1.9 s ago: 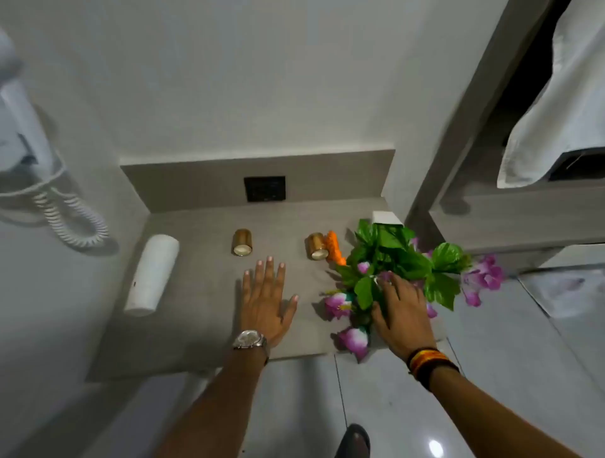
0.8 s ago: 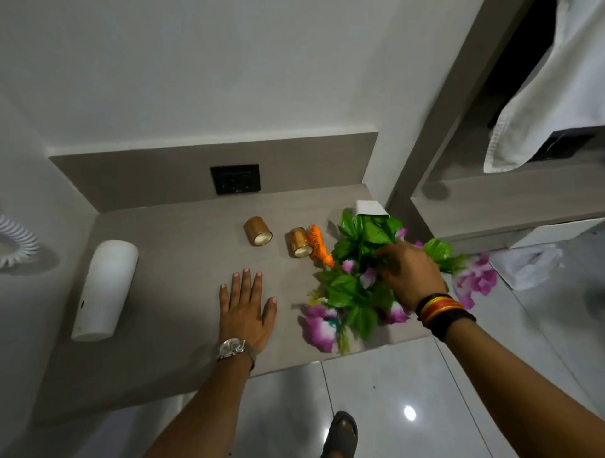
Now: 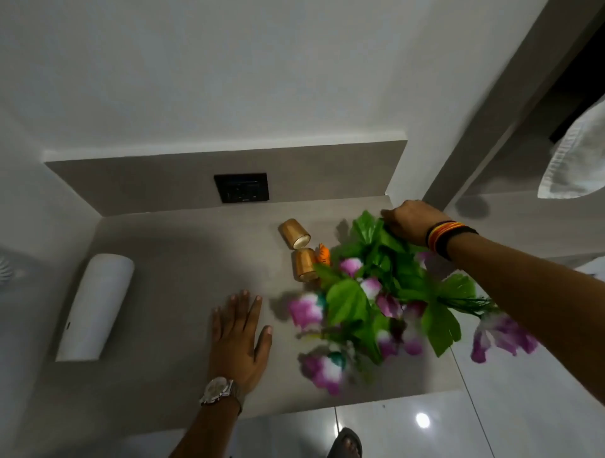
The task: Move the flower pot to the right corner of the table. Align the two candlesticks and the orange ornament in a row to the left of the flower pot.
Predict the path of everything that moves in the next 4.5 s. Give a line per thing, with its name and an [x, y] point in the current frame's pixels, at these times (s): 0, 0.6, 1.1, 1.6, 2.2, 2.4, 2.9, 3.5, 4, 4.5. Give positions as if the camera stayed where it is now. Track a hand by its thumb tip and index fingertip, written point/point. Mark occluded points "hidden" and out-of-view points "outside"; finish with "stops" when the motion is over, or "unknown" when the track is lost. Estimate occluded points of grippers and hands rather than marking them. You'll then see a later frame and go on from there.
white pot of purple flowers: [389, 276] [393, 171] [390, 166] stops
gold candle holder: [294, 233] [294, 233] [294, 233] [294, 233] [294, 233] [294, 233] [325, 202] [278, 206] stops
orange tiger figurine: [323, 257] [323, 257] [323, 257] [323, 257] [323, 257] [323, 257] [323, 257] [323, 257] [335, 283] [341, 275]
right hand: [388, 222]/[393, 218] [376, 230]/[378, 233] [383, 214]/[383, 222] [359, 215]/[387, 210] [352, 241]/[357, 242] [331, 223]/[333, 218] [327, 212]/[338, 210] [265, 217]/[281, 200] [321, 276]/[336, 252] [359, 277]/[346, 263]

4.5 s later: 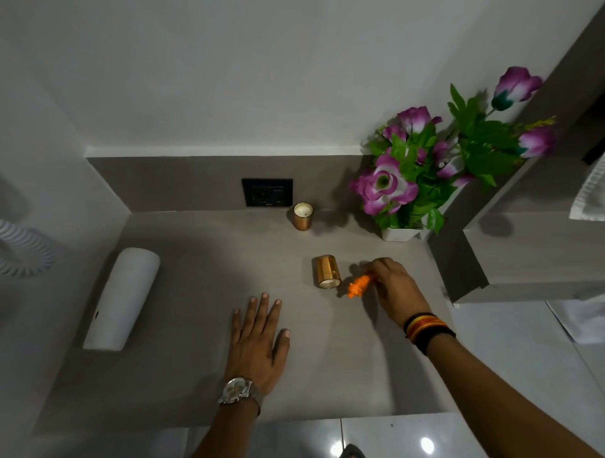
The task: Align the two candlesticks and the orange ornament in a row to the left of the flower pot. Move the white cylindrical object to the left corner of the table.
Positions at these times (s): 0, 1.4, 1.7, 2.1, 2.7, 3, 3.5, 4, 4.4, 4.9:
gold candle holder: [327, 271] [327, 271] [325, 267] [265, 227] [238, 226] stops
orange tiger figurine: [362, 284] [354, 233] stops
white cylindrical container: [122, 298] [122, 298] [122, 298] [122, 298] [122, 298] [122, 298] [120, 292] [131, 220] [136, 199] [142, 193]
left hand: [283, 330]/[276, 301] [283, 330]/[277, 301] [278, 325]/[270, 298] [223, 311]/[218, 285] [225, 312]/[219, 285] [218, 308]/[215, 283] [146, 320]/[108, 326] [154, 217]/[101, 217] [149, 190]/[73, 171] [178, 208]/[139, 215]
right hand: [381, 288]/[368, 273] [350, 256]/[372, 249] [308, 273]/[334, 266] [247, 235]/[264, 220] [226, 245]/[247, 222] [237, 319]/[256, 289] [240, 326]/[260, 298] stops

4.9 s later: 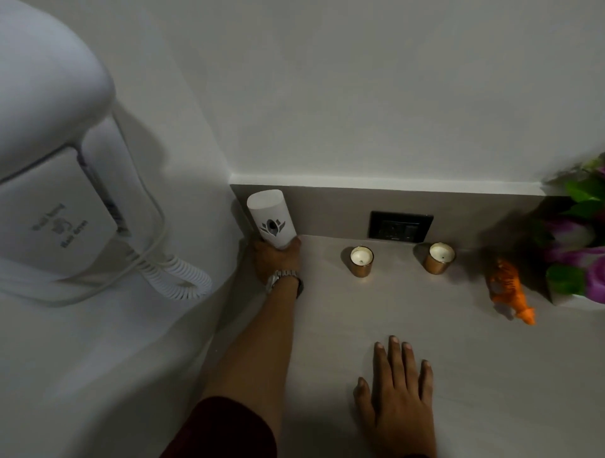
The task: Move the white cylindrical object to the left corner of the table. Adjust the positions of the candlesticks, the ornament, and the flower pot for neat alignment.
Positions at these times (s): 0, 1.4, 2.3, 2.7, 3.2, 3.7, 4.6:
white cylindrical container: [272, 220] [251, 220] stops
left hand: [303, 237]/[266, 239] [287, 268]/[258, 257] [327, 343]/[315, 311] stops
right hand: [363, 384]/[382, 350] [363, 381]/[383, 346] [353, 268]/[370, 253] [365, 269]/[381, 255] [424, 261]/[443, 254] [456, 303]/[476, 296] [565, 316]/[574, 326]

